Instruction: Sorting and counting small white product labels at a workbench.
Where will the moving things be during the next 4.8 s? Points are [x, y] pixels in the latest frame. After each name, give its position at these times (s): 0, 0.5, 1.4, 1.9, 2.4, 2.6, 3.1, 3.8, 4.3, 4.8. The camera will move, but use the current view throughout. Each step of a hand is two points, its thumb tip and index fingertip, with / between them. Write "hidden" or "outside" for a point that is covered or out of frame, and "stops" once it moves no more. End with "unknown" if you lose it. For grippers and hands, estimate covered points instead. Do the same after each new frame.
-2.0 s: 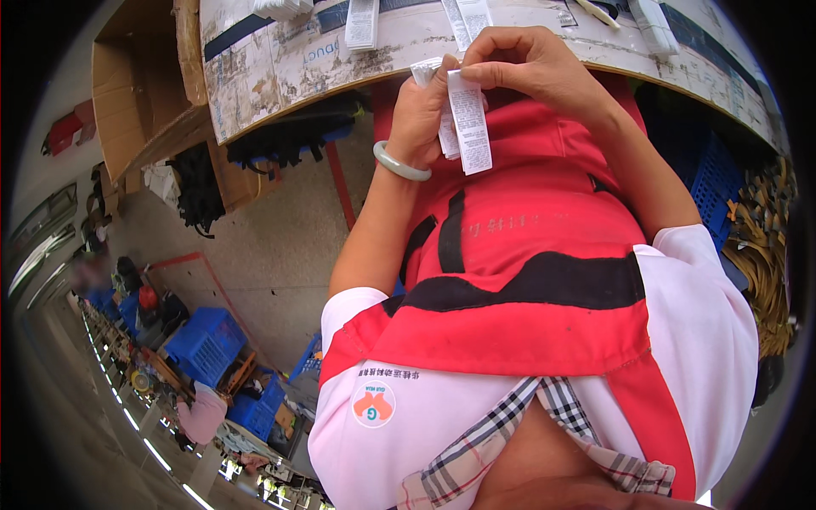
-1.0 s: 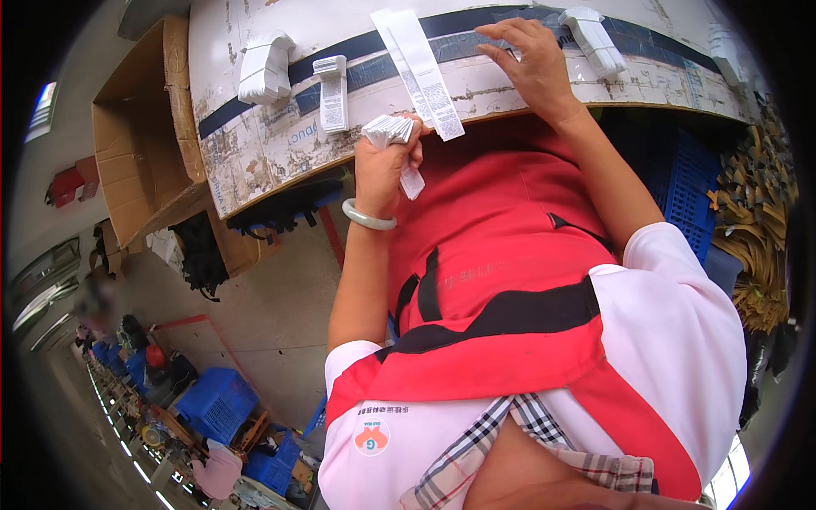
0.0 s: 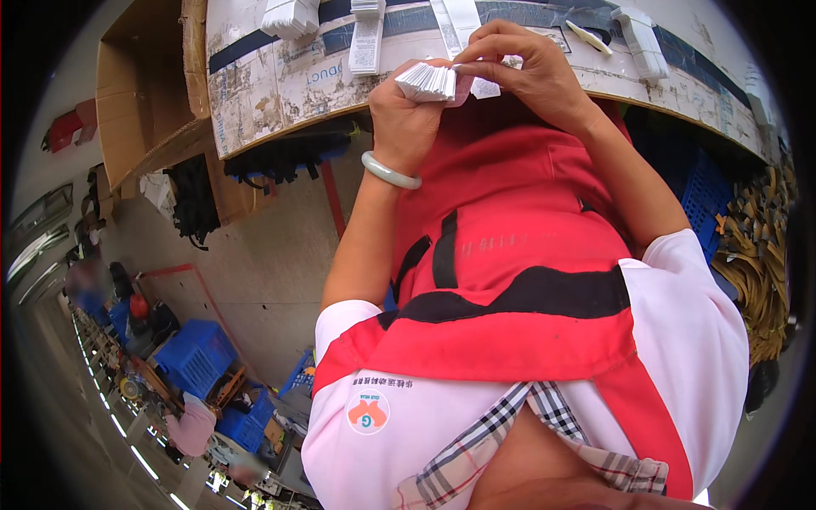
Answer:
bundle of folded white labels: [427, 84] [422, 92] [425, 93] [418, 88] [421, 95] [417, 100] [432, 100] [419, 94] [420, 102] [440, 118]
white printed label: hidden hidden [469, 41] [463, 97] [465, 107] [464, 135] [446, 137] hidden hidden hidden
white printed label: hidden hidden hidden hidden hidden hidden [472, 44] [461, 100] [477, 139] [459, 154]
left hand: [451, 82]/[446, 63] [446, 102]/[452, 79] [458, 90]/[455, 82] [442, 93]/[444, 70] [451, 92]/[449, 82] [437, 81]/[452, 86] [461, 92]/[464, 88] [452, 97]/[450, 78] [447, 85]/[456, 88] [470, 109]/[474, 104]
right hand: [473, 68]/[463, 58] [474, 81]/[471, 75] [470, 36]/[472, 29] [471, 74]/[469, 72] [469, 83]/[468, 82] [470, 98]/[468, 101] [470, 31]/[471, 25] [474, 82]/[468, 78] [477, 114]/[476, 114] [466, 99]/[462, 93]

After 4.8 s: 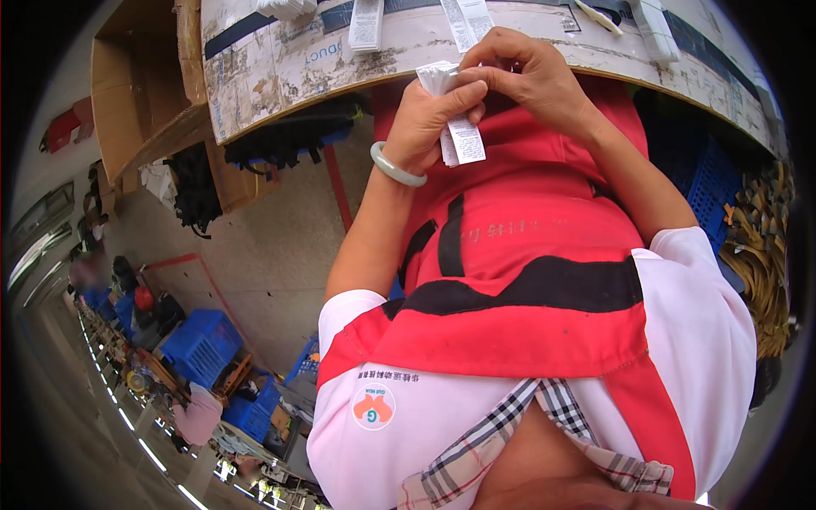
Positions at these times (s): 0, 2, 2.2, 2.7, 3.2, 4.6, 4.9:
bundle of folded white labels: [445, 94] [421, 67] [425, 67] [433, 83] [423, 56] [422, 76] [440, 88]
white printed label: hidden [467, 79] [479, 96] [454, 116] hidden hidden hidden
white printed label: hidden hidden hidden [475, 24] [459, 53] [484, 117] [449, 117]
left hand: [476, 85]/[481, 80] [458, 64]/[454, 49] [457, 61]/[458, 58] [463, 68]/[468, 65] [451, 56]/[443, 37] [454, 58]/[460, 62] [453, 64]/[469, 64]
right hand: [473, 74]/[468, 68] [476, 52]/[471, 51] [478, 54]/[479, 55] [472, 11]/[473, 4] [473, 31]/[474, 23] [479, 74]/[482, 78] [465, 51]/[460, 50]

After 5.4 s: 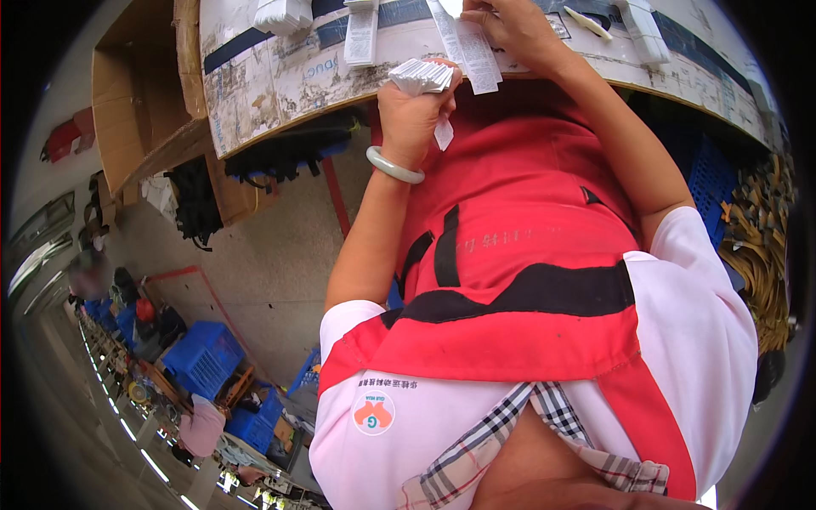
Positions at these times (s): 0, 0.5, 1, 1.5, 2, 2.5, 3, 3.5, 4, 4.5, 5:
bundle of folded white labels: [422, 79] [417, 75] [415, 78] [431, 101] [431, 93] [417, 67] [417, 77] [418, 78] [415, 89] [438, 107] [473, 110]
white printed label: [469, 38] [462, 87] [457, 84] [466, 120] [450, 126] hidden hidden hidden hidden hidden hidden
white printed label: hidden hidden hidden hidden [467, 34] [459, 63] [459, 63] [463, 80] [478, 142] [458, 131] hidden
left hand: [459, 78]/[454, 66] [446, 80]/[445, 63] [448, 74]/[444, 62] [428, 70]/[456, 69] [461, 82]/[460, 74] [436, 71]/[439, 47] [437, 75]/[443, 55] [441, 75]/[447, 56] [440, 74]/[449, 69] [458, 83]/[467, 82] [505, 128]/[504, 124]
right hand: [467, 16]/[471, 10] [468, 56]/[462, 49] [467, 63]/[459, 59] [455, 77]/[455, 80] [464, 10]/[469, 4] [470, 43]/[473, 35] [472, 59]/[465, 52] [473, 61]/[464, 54] [485, 116]/[486, 118] [459, 75]/[453, 71] [470, 95]/[467, 89]

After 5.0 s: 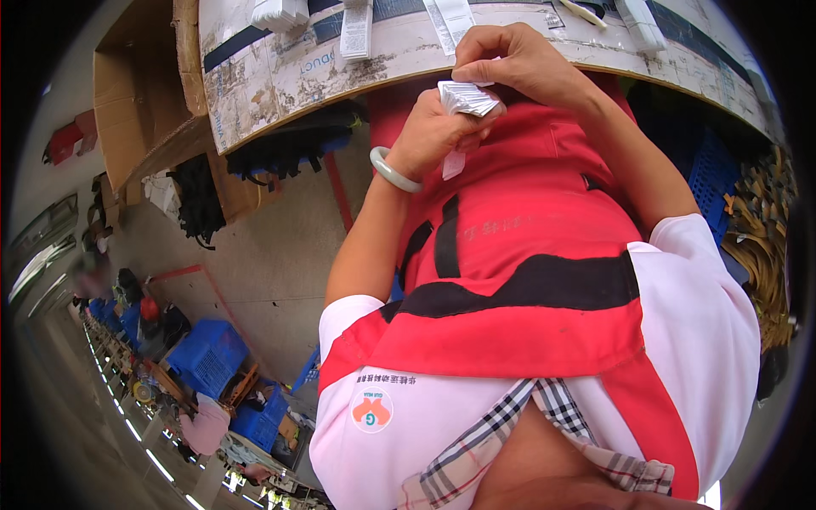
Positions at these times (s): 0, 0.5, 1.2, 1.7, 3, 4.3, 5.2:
bundle of folded white labels: [467, 101] [479, 113] [443, 105] [413, 73] [417, 56] [408, 49] [399, 53]
white printed label: hidden hidden hidden [449, 37] [460, 53] hidden hidden
left hand: [499, 117]/[499, 113] [514, 124]/[511, 124] [467, 89]/[471, 92] [443, 62]/[432, 47] [451, 52]/[448, 42] [431, 51]/[431, 33] [435, 45]/[433, 36]
right hand: [463, 85]/[460, 80] [497, 112]/[494, 106] [546, 7]/outside [462, 35]/[454, 25] [471, 37]/[466, 35] [456, 26]/[451, 21] [456, 32]/[454, 34]

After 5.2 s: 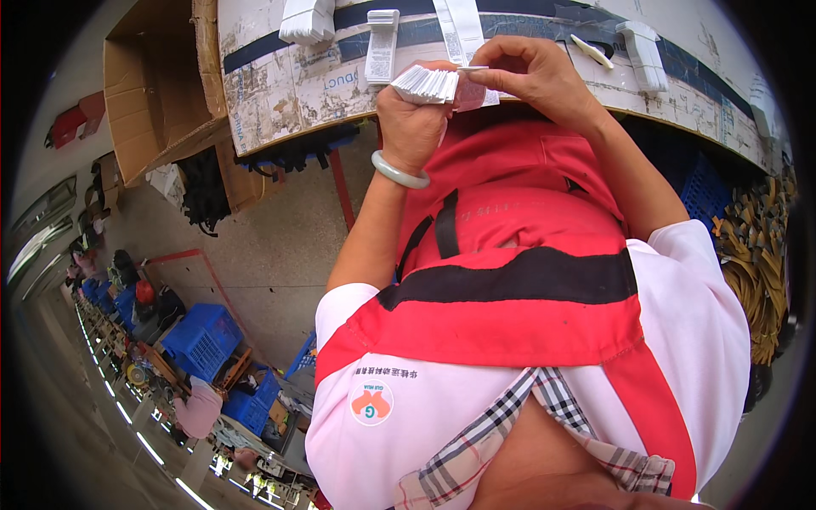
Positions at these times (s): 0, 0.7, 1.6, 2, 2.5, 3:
bundle of folded white labels: [426, 85] [441, 103] [419, 80] [420, 85] [433, 104] [420, 82]
white printed label: [469, 89] [455, 131] hidden hidden hidden hidden
white printed label: hidden hidden [457, 86] [459, 93] [445, 132] hidden
left hand: [459, 83]/[458, 72] [463, 87]/[472, 84] [445, 86]/[444, 67] [452, 82]/[448, 73] [450, 86]/[463, 85] [455, 80]/[451, 70]
right hand: [479, 74]/[477, 73] [468, 69]/[463, 65] [469, 67]/[464, 63] [467, 74]/[465, 68] [461, 68]/[458, 68] [476, 45]/[475, 37]

